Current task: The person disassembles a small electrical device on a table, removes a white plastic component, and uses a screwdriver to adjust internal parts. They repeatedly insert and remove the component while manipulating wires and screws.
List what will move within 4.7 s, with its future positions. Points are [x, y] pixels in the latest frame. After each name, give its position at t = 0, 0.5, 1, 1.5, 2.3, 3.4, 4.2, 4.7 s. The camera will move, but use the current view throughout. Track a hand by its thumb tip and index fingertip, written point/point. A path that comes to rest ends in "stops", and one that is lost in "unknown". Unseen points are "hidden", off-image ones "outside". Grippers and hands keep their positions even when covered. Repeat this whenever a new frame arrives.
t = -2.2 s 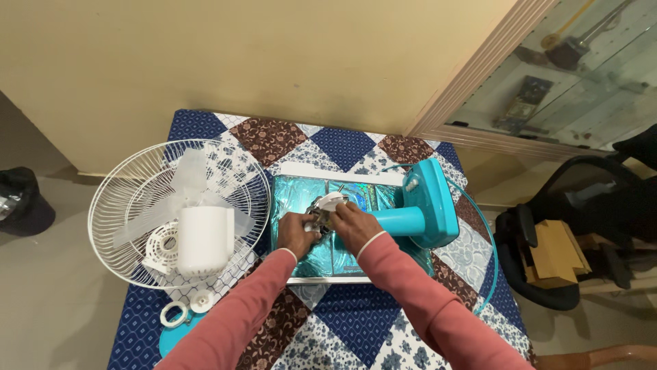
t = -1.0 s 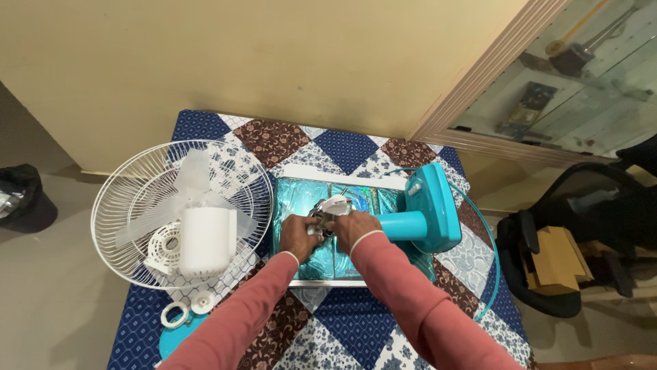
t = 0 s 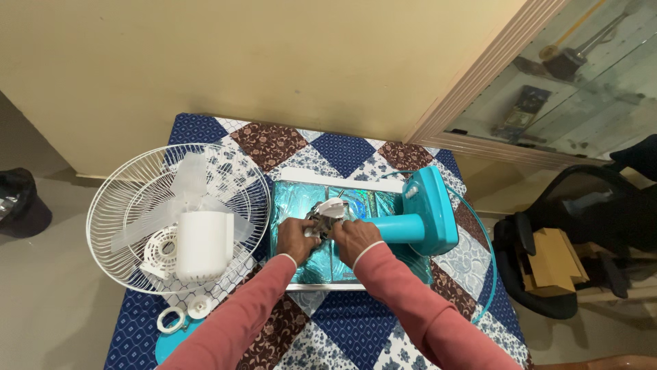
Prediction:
right hand: [339, 238]/[343, 233] [331, 236]/[343, 229] [337, 233]/[332, 226] [331, 234]/[339, 238] [337, 233]/[335, 227] [331, 231]/[343, 229] stops

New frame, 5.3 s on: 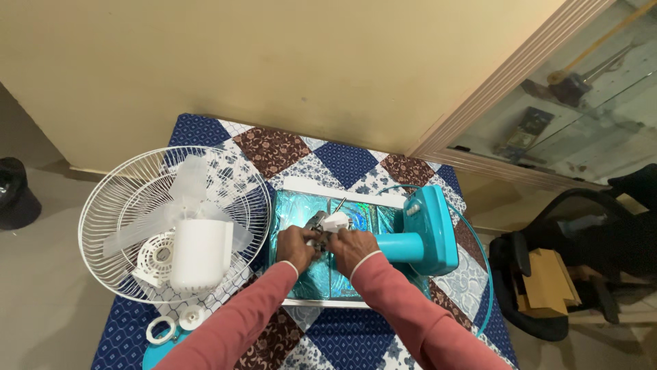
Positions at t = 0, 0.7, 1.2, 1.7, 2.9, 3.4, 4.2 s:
small yellow-handled screwdriver: hidden hidden hidden hidden [411, 317] [430, 339] hidden
left hand: [320, 253]/[318, 234] [319, 254]/[318, 234] [320, 252]/[317, 234] [320, 254]/[319, 234] [319, 242]/[315, 231] [310, 239]/[307, 230] [297, 231]/[289, 244]
right hand: [338, 248]/[339, 242] [332, 244]/[346, 245] [337, 255]/[335, 250] [333, 243]/[342, 250] [406, 314]/[402, 322] [429, 344]/[431, 333] [429, 314]/[435, 304]

